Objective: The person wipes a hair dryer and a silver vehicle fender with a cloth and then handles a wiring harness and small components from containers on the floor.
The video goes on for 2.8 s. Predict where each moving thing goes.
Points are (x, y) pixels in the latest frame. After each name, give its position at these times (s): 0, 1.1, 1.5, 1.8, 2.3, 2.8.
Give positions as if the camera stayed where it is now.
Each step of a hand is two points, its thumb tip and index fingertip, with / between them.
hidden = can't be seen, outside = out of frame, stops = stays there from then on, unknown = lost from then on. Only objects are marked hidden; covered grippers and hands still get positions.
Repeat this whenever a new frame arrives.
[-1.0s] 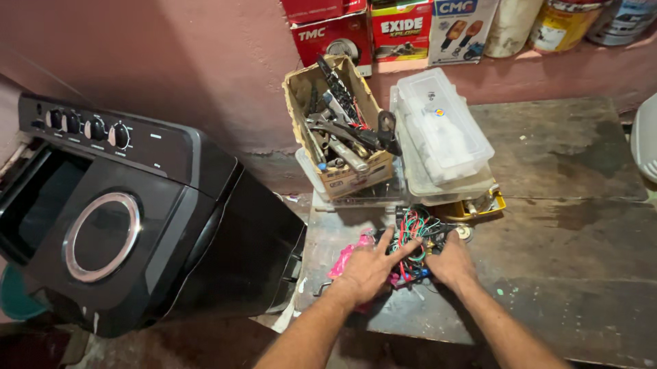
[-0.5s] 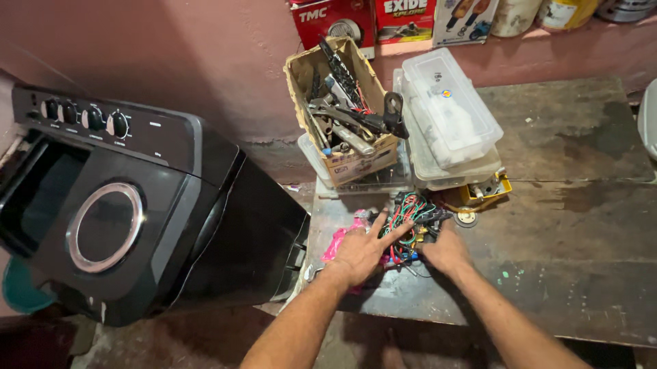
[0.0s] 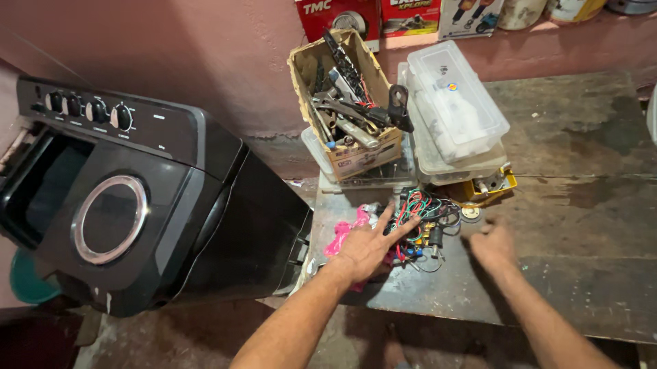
pink cloth: (345, 240) (358, 248) (379, 235) (434, 219) (463, 188) (461, 134)
left hand: (379, 252)/(418, 216) (396, 272)/(410, 193) (419, 221)/(402, 181) (444, 175)/(433, 167) (464, 163)/(444, 145) (448, 127)/(434, 118)
right hand: (473, 233)/(489, 217) (455, 232)/(468, 213) (440, 227)/(442, 210) (457, 192)/(441, 175) (485, 158)/(477, 153) (441, 178)/(474, 84)

